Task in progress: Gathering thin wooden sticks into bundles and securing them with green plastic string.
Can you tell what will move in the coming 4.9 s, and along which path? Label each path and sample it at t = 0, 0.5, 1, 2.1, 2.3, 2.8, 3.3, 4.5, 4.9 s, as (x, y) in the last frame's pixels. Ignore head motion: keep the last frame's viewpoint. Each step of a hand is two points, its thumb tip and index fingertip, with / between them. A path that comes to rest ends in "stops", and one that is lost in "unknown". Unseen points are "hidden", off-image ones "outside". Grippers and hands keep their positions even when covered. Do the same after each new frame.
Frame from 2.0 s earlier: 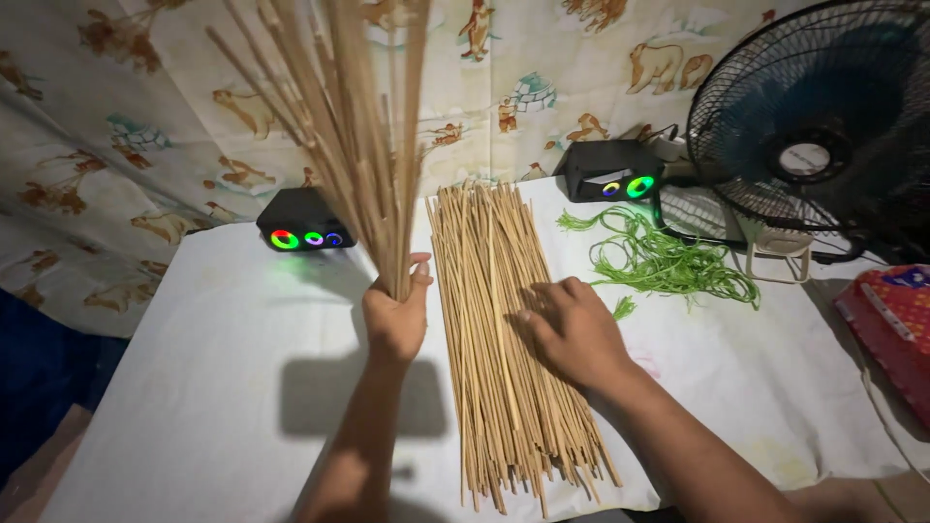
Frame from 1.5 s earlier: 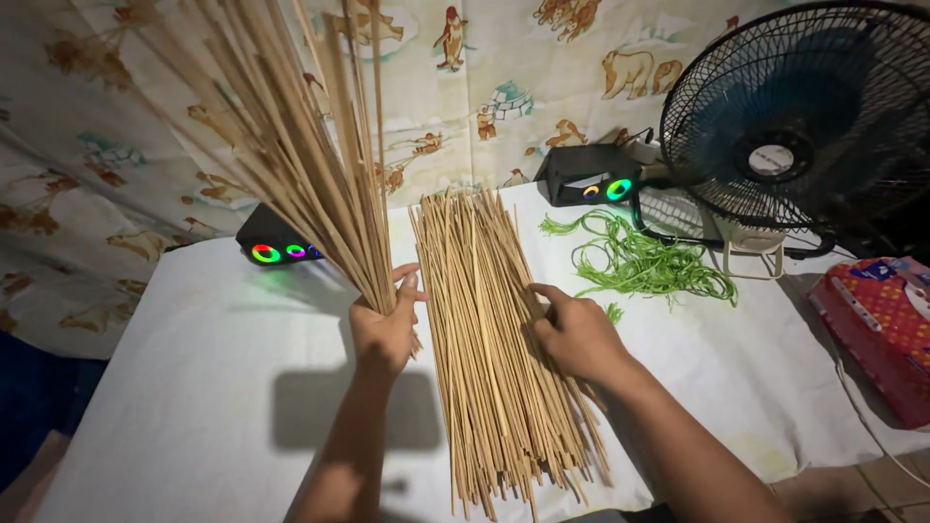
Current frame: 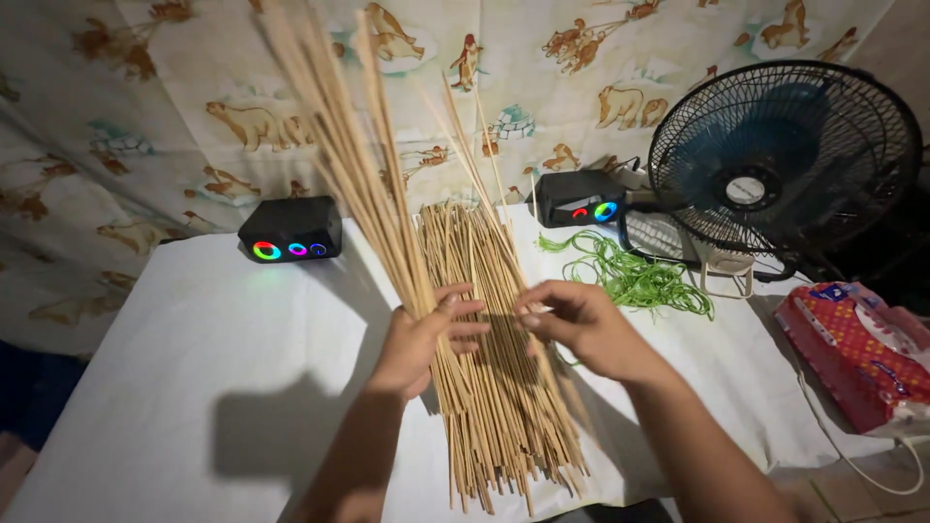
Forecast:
bundle of thin wooden sticks: (387, 225) (444, 222) (567, 173) (377, 206) (368, 211) (333, 197) (471, 227) (139, 212) (121, 198)
small bunch of thin wooden sticks: (511, 269) (499, 209) hidden hidden hidden hidden hidden hidden hidden
length of green plastic string: (604, 334) (604, 334) (604, 334) (604, 334) (604, 334) (604, 334) (595, 324) (549, 261) (559, 285)
left hand: (456, 294)/(467, 285) (511, 334)/(520, 334) (545, 342)/(547, 340) (439, 309)/(435, 308) (440, 317)/(434, 305) (433, 306)/(437, 298) (514, 346)/(519, 360) (287, 299)/(295, 301) (302, 279)/(298, 269)
right hand: (525, 322)/(512, 300) (489, 284)/(535, 198) (506, 297)/(526, 251) (485, 316)/(503, 237) (592, 330)/(588, 295) (606, 371)/(602, 339) (582, 366)/(579, 359) (746, 200)/(739, 193) (844, 298)/(850, 300)

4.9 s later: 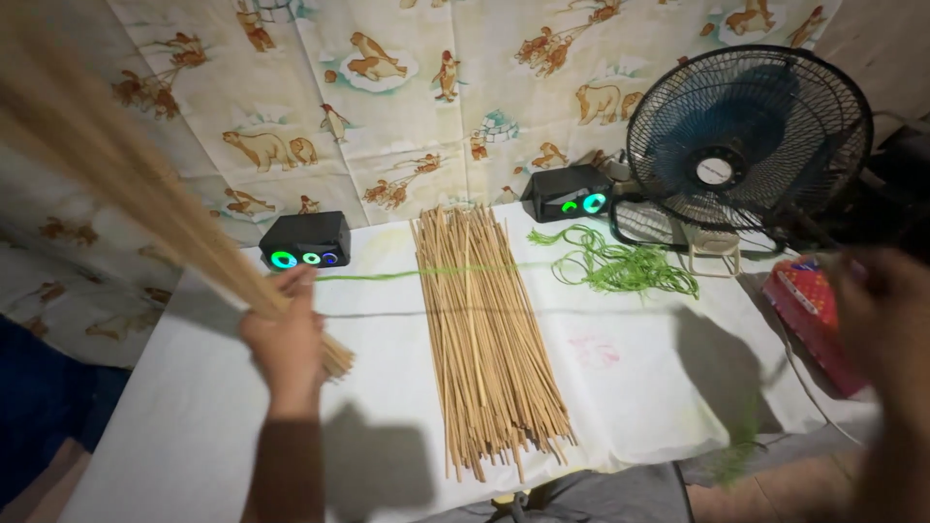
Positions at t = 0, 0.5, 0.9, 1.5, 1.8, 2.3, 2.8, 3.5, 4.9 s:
bundle of thin wooden sticks: (167, 211) (452, 189) (440, 195) (512, 211) (483, 206) (312, 214) (375, 209) (324, 230) (390, 263)
length of green plastic string: (530, 266) (508, 323) (534, 333) (537, 405) (513, 360) (546, 436) (578, 423) (555, 424) (584, 479)
left hand: (314, 274)/(310, 266) (488, 302)/(492, 292) (467, 310)/(474, 295) (521, 344)/(523, 346) (494, 334)/(499, 344) (422, 277)/(448, 287) (410, 298)/(410, 311) (440, 297)/(474, 307) (476, 340)/(469, 311)
right hand: (821, 271)/(829, 273) (526, 348)/(521, 304) (519, 287)/(513, 290) (532, 279)/(533, 284) (576, 245)/(569, 246) (500, 329)/(493, 337) (544, 346)/(538, 357) (532, 336)/(521, 296) (504, 396)/(519, 413)

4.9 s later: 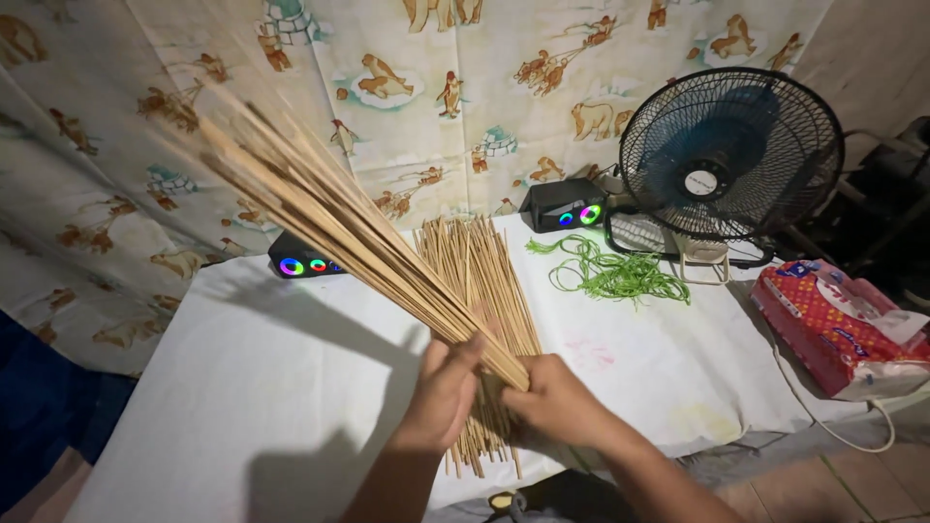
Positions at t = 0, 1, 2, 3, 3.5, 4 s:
bundle of thin wooden sticks: (392, 264) (422, 381) (383, 406) (376, 400) (397, 375) (410, 368)
length of green plastic string: (574, 453) (565, 331) (570, 413) (567, 374) (539, 359) (565, 408)
left hand: (474, 334)/(467, 309) (542, 401)/(519, 380) (572, 413)/(505, 404) (571, 390)/(546, 391) (509, 349)/(511, 355) (536, 369)/(526, 374)
right hand: (500, 392)/(515, 407) (651, 289)/(545, 267) (537, 358)/(531, 360) (552, 363)/(535, 355) (554, 404)/(544, 378) (550, 351)/(550, 352)

